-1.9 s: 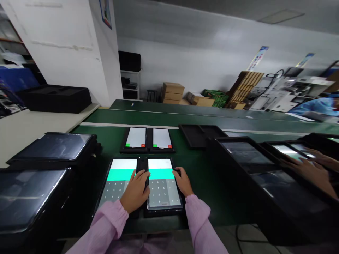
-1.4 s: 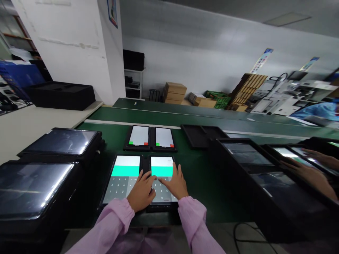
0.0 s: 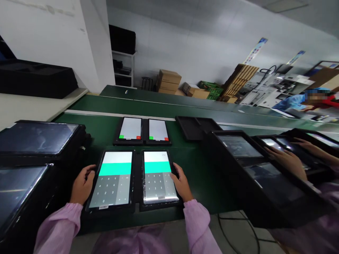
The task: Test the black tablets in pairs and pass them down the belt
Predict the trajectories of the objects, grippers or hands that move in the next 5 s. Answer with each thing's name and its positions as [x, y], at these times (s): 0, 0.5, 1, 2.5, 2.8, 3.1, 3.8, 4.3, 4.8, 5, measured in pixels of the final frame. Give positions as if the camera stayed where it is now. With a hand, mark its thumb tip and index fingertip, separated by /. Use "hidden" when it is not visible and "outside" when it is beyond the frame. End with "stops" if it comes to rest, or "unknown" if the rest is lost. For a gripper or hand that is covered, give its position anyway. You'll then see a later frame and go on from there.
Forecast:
left hand: [94, 171]/[96, 166] [94, 171]/[96, 166] [94, 171]/[95, 166] [94, 173]/[95, 168] [95, 174]/[97, 168] [117, 188]/[127, 177] [98, 194]/[107, 181] [93, 205]/[102, 189] [88, 199]/[92, 187] [89, 198]/[93, 186]
right hand: [172, 172]/[174, 163] [173, 178]/[174, 168] [168, 176]/[167, 167] [169, 177]/[169, 168] [157, 183]/[157, 173] [136, 187]/[131, 175] [135, 188]/[131, 177] [117, 202]/[109, 190] [128, 187]/[125, 178] [126, 189]/[123, 179]

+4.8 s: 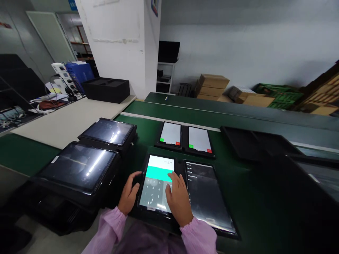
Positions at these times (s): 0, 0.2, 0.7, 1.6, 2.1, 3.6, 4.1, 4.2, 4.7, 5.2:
left hand: [137, 183]/[140, 173] [137, 182]/[140, 173] [140, 176]/[141, 168] [145, 165]/[149, 158] [147, 164]/[149, 157] [150, 164]/[149, 156] [150, 160]/[149, 153] [151, 157]/[149, 151] [150, 152]/[147, 148] [151, 155]/[146, 149]
right hand: [169, 185]/[166, 175] [167, 186]/[164, 175] [197, 177]/[195, 167] [227, 188]/[223, 183] [227, 188]/[223, 184] [226, 186]/[223, 183] [218, 179]/[221, 175] [220, 173]/[219, 173] [214, 167]/[218, 168] [216, 170]/[217, 170]

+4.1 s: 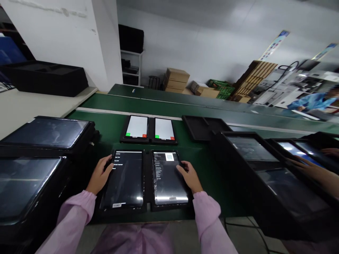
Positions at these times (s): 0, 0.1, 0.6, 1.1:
left hand: [113, 162]/[113, 155] [114, 158]/[113, 152] [113, 154]/[110, 149] [114, 156]/[110, 150]
right hand: [178, 166]/[181, 161] [179, 160]/[180, 159] [176, 155]/[179, 155] [177, 158]/[179, 158]

